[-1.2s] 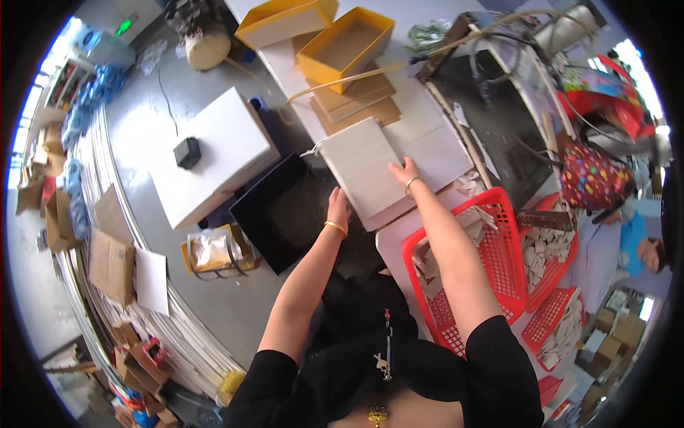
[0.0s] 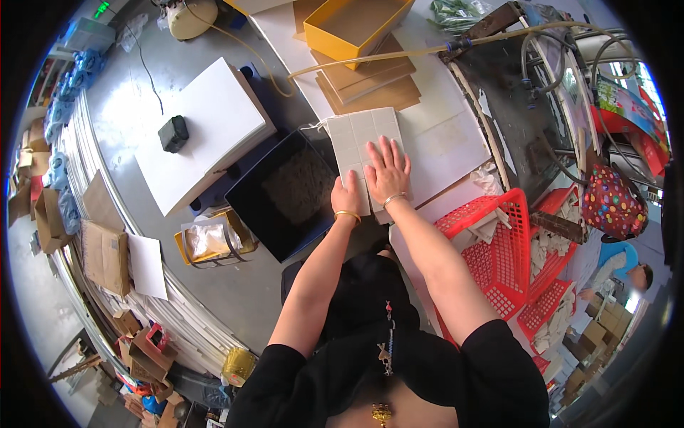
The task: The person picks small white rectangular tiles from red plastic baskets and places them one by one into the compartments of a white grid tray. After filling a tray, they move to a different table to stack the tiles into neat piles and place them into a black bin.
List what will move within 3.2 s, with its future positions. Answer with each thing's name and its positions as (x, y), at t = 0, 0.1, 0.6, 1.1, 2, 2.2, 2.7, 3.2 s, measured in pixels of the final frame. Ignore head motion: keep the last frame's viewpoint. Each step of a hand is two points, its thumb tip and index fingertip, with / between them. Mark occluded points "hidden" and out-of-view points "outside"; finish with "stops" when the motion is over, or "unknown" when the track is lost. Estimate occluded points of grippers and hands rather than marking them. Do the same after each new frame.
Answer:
bundle of white tiles: (357, 196) (356, 197) (342, 203) (270, 211) (245, 216) (243, 212) (240, 212) (271, 195)
bundle of white tiles: hidden hidden hidden (283, 198) (258, 201) (251, 197) (248, 197) (331, 230)
left hand: (351, 171)/(346, 175) (350, 171)/(346, 174) (336, 183)/(340, 194) (245, 217)/(266, 191) (221, 225)/(238, 198) (222, 221)/(233, 194) (216, 225)/(229, 197) (248, 207)/(268, 182)
right hand: (370, 167)/(372, 143) (370, 167)/(371, 143) (367, 166)/(369, 142) (295, 229)/(304, 180) (280, 203)/(277, 206) (276, 203)/(274, 203) (275, 214)/(286, 171) (323, 248)/(328, 209)

